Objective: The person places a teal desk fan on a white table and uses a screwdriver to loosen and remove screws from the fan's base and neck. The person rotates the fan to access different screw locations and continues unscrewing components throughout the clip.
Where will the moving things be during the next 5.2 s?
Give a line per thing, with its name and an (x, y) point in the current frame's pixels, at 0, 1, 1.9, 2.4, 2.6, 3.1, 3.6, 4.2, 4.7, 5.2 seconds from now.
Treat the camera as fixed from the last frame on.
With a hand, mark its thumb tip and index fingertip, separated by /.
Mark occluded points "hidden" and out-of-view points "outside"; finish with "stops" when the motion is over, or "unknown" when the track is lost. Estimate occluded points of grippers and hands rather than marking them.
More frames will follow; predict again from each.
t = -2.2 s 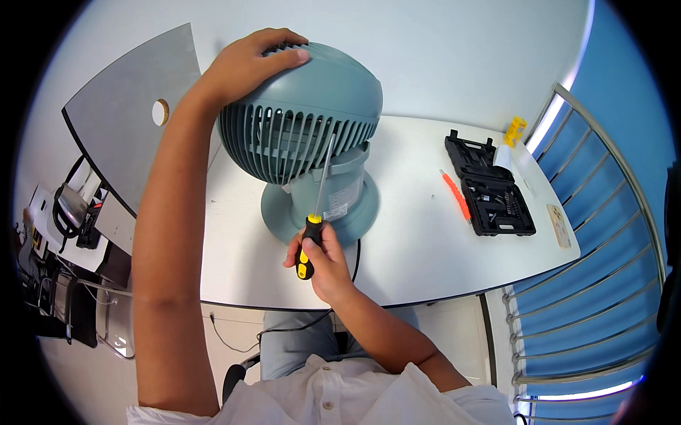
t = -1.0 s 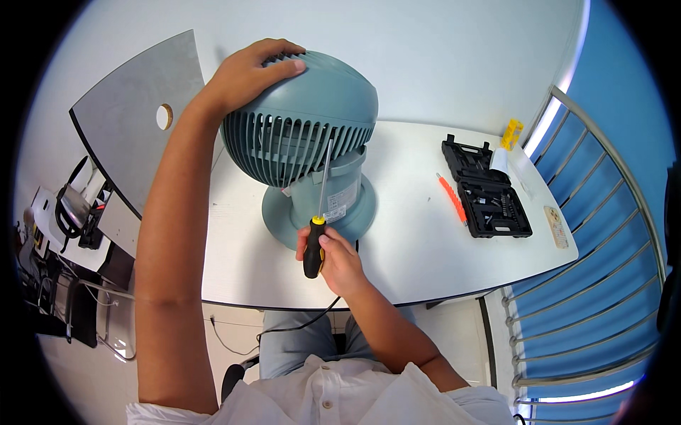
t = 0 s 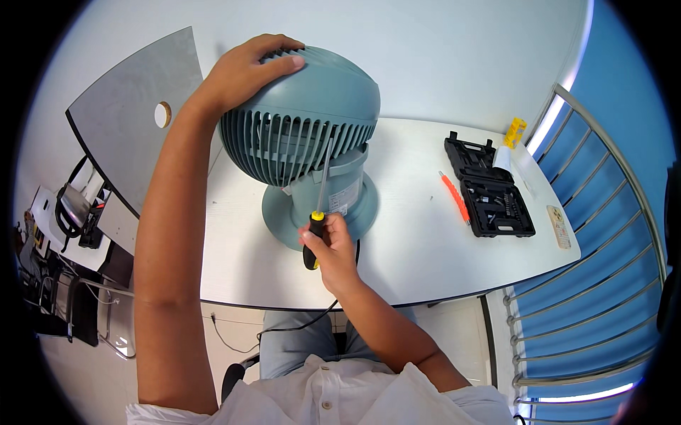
right hand: (307, 232)/(311, 221) (317, 231)/(308, 226) (320, 231)/(307, 223) (316, 226)/(315, 221) (330, 234)/(314, 229) (312, 227)/(313, 220) (316, 230)/(317, 224) (320, 232)/(314, 225) (311, 225)/(318, 219) (326, 238)/(316, 227)

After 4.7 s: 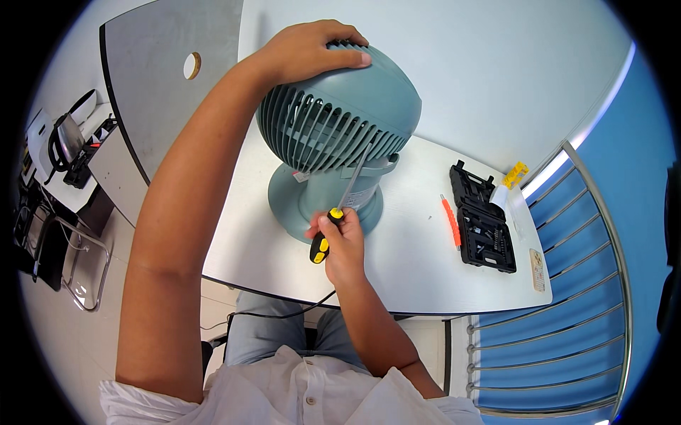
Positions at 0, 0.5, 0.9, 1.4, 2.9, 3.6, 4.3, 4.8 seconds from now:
black and yellow screwdriver: (336, 214) (332, 220) (331, 220) (328, 220) (325, 214) (330, 220) stops
right hand: (321, 218)/(327, 214) (334, 234)/(325, 221) (334, 233)/(324, 221) (332, 232)/(322, 222) (325, 223)/(322, 209) (338, 227)/(318, 218) (326, 230)/(319, 220) (317, 231)/(314, 219)

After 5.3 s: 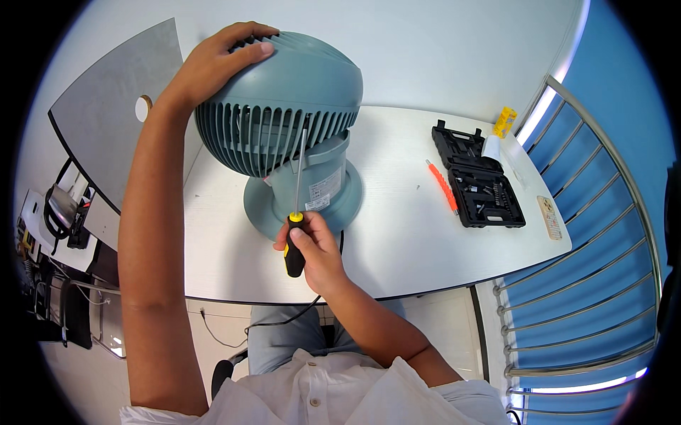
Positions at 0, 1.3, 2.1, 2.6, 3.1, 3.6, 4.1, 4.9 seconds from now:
black and yellow screwdriver: (296, 218) (291, 218) (290, 216) (299, 218) (296, 219) (297, 219) (296, 225) (320, 246)
right hand: (294, 230)/(288, 220) (293, 229)/(284, 220) (289, 232)/(282, 218) (284, 230)/(299, 214) (292, 231)/(290, 215) (285, 229)/(296, 216) (283, 235)/(294, 221) (312, 261)/(316, 244)

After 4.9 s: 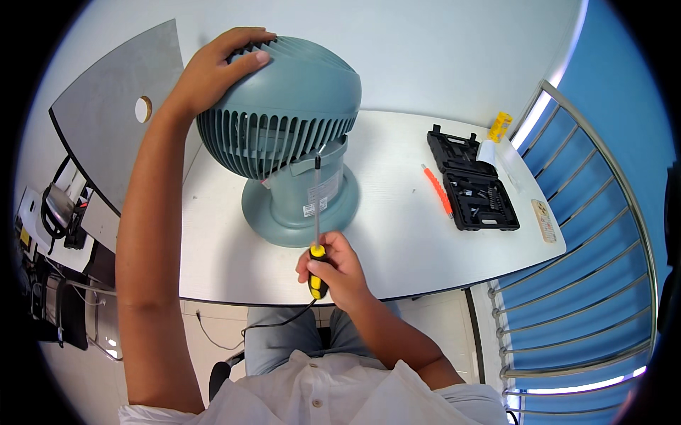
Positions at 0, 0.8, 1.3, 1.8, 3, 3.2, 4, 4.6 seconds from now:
black and yellow screwdriver: (317, 249) (391, 285) (403, 287) (428, 300) (384, 310) (381, 308) (367, 312) (361, 331)
small silver screw: (317, 152) (392, 192) (395, 193) (397, 194) (403, 197) stops
left hand: (260, 58)/(269, 37) (384, 204)/(405, 188) (409, 192)/(408, 189) (395, 195)/(393, 190) (375, 300)/(395, 296) (363, 300)/(385, 296) (333, 304)/(347, 297) (343, 290)/(341, 276)
right hand: (310, 264)/(313, 247) (392, 298)/(379, 287) (406, 298)/(393, 289) (440, 306)/(406, 308) (374, 322)/(371, 304) (372, 318)/(372, 298) (361, 321)/(362, 303) (372, 333)/(339, 339)

